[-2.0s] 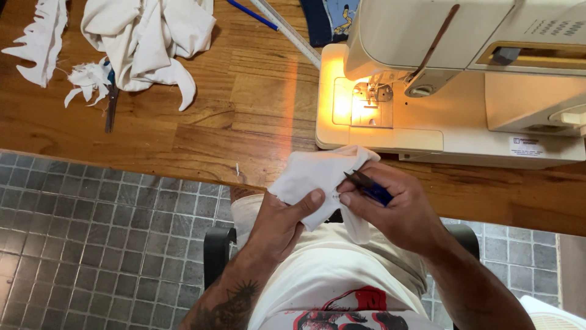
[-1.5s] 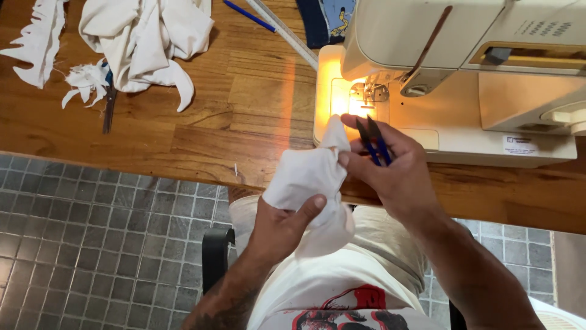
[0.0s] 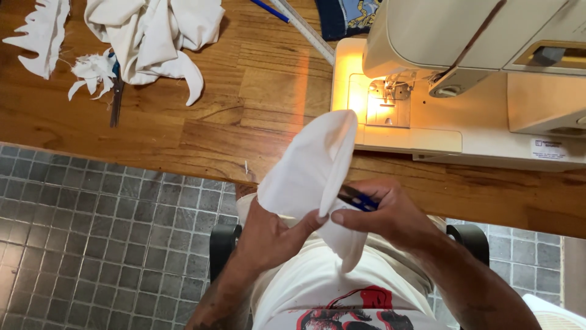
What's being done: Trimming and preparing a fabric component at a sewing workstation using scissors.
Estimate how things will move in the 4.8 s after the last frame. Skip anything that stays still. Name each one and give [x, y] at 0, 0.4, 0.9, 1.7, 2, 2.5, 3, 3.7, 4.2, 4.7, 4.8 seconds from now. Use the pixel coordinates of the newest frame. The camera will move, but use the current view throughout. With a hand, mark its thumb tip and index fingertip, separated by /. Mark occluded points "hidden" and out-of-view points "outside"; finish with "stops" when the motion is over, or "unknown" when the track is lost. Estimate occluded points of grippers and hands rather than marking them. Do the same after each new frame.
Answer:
white fabric piece with two horn-shaped points: [311, 179] [303, 177] [294, 168] [291, 176] [288, 176] [297, 175] [300, 179] stops
blue-handled thread snips: [358, 199] [359, 178] [355, 190] [369, 203] [361, 211] [358, 195] [355, 184] [346, 215] [357, 239] [372, 224] [361, 216]
left hand: [329, 210]/[310, 178] [326, 211]/[312, 179] [315, 210]/[292, 165] [295, 196]/[289, 153] [297, 208]/[289, 160] [298, 201]/[287, 164] [273, 223]/[276, 218] [313, 200]/[303, 176] [313, 194]/[306, 191] [308, 201]/[298, 176] [310, 202]/[296, 175]
right hand: [327, 226]/[328, 210] [328, 194]/[333, 192] [337, 190]/[327, 194] [335, 214]/[325, 203] [322, 228]/[315, 208] [320, 211]/[318, 198] [327, 193]/[324, 190] [319, 219]/[311, 200] [323, 223]/[335, 215] [347, 228]/[345, 206] [367, 220]/[349, 209]

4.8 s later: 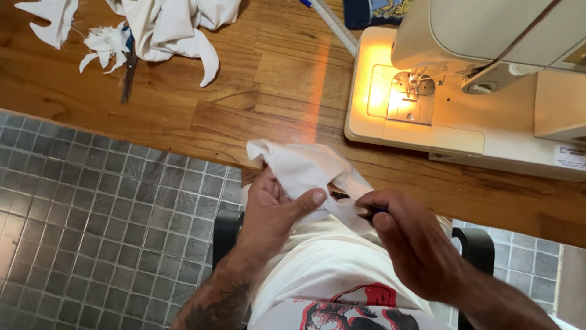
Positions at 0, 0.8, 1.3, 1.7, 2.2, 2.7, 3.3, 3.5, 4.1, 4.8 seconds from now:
white fabric piece with two horn-shaped points: [311, 172] [316, 176] [317, 175] [320, 175] [319, 176] [313, 171] [322, 169] [323, 166] [326, 173] [304, 187]
blue-handled thread snips: [374, 213] [355, 200] [355, 200] [355, 201] [353, 201] [372, 215] [387, 178] [396, 170] [392, 175] [367, 210]
left hand: [322, 195]/[309, 166] [329, 201]/[313, 166] [331, 201]/[313, 168] [332, 202]/[316, 167] [332, 202]/[315, 169] [330, 200]/[316, 164] [340, 196]/[322, 175] [331, 201]/[311, 170] [340, 207]/[325, 177] [320, 184]/[319, 188]
right hand: [381, 217]/[361, 204] [358, 208]/[357, 193] [360, 209]/[358, 193] [361, 208]/[358, 192] [361, 207]/[356, 194] [339, 221]/[348, 210] [355, 177]/[355, 185] [352, 170]/[354, 172] [352, 168]/[360, 179] [334, 215]/[341, 217]

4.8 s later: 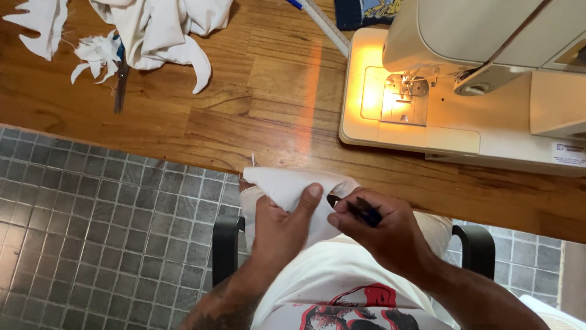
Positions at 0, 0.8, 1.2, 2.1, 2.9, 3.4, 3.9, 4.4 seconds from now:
white fabric piece with two horn-shaped points: [300, 191] [310, 197] [312, 198] [312, 190] [310, 191] [313, 184] [307, 183] [314, 191]
blue-handled thread snips: [364, 212] [378, 207] [353, 230] [376, 217] [386, 212] [360, 236] [340, 225] [385, 207]
left hand: [316, 187]/[315, 191] [310, 183]/[308, 210] [305, 192]/[291, 228] [301, 186]/[293, 215] [297, 186]/[287, 221] [310, 188]/[313, 204] [312, 187]/[299, 219] [303, 177]/[315, 188]
right hand: [331, 217]/[339, 219] [345, 194]/[342, 197] [328, 209]/[326, 204] [346, 202]/[343, 200] [359, 189]/[357, 192] [333, 210]/[330, 204] [324, 203]/[324, 198] [363, 184]/[363, 191]

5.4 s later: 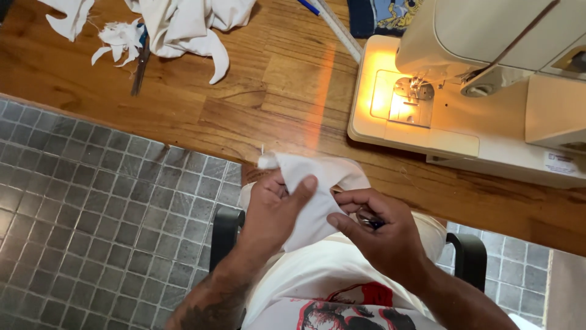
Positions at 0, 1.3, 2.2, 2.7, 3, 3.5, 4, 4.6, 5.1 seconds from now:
white fabric piece with two horn-shaped points: [317, 192] [320, 180] [319, 182] [305, 172] [252, 81] [246, 99] [246, 91] [236, 80] [239, 86]
blue-handled thread snips: [369, 220] [354, 205] [366, 210] [346, 186] [306, 74] [304, 140] [302, 190] [257, 174] [296, 189]
left hand: [314, 181]/[319, 179] [327, 205]/[324, 183] [331, 204]/[327, 182] [318, 180]/[305, 162] [264, 115]/[240, 95] [241, 119]/[200, 69] [256, 146]/[254, 110] [253, 144]/[250, 106] [257, 158]/[248, 107]
right hand: [331, 220]/[335, 202] [347, 213]/[342, 211] [353, 215]/[347, 202] [326, 189]/[326, 191] [300, 97]/[310, 71] [304, 172]/[293, 150] [331, 192]/[303, 164] [282, 168]/[265, 149] [317, 188]/[290, 154]

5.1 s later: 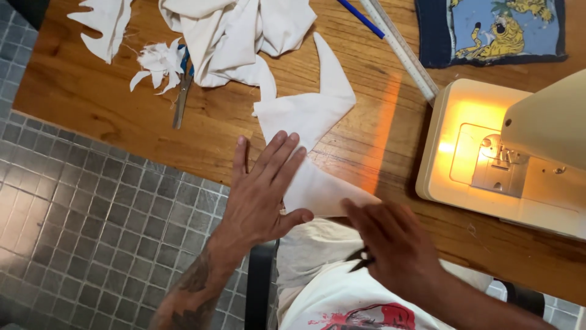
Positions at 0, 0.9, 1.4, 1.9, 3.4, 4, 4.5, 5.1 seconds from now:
white fabric piece with two horn-shaped points: [307, 147] [315, 155] [315, 155] [306, 163] [322, 166] [332, 164] stops
blue-handled thread snips: [363, 258] [517, 244] [535, 246] [546, 246] stops
left hand: [316, 216]/[303, 151] [315, 220]/[314, 162] [277, 166]/[273, 155] [282, 161]/[272, 154] [308, 187]/[311, 169] [338, 139]/[327, 139] [326, 167]/[332, 158] [324, 160]/[329, 150]
right hand: [373, 237]/[348, 205] [507, 244]/[527, 225] [528, 250]/[541, 231] [355, 228]/[353, 219] [328, 188]/[331, 198] [361, 172]/[362, 183] [364, 172]/[368, 180] [365, 169]/[370, 177]

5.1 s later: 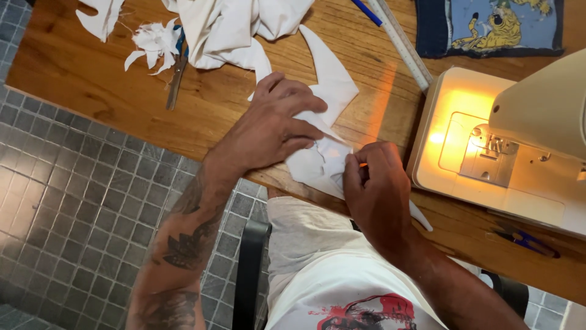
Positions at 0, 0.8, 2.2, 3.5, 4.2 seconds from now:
white fabric piece with two horn-shaped points: [322, 148] [316, 145] [320, 140] [313, 139] [313, 142]
left hand: [315, 147]/[319, 138] [315, 144]/[322, 137] [319, 134]/[318, 123] [282, 153]/[309, 136] [312, 124]/[312, 124]
right hand: [354, 157]/[358, 166] [324, 154]/[327, 152] [324, 159]/[349, 130] [311, 196]/[310, 186] [341, 180]/[340, 174]

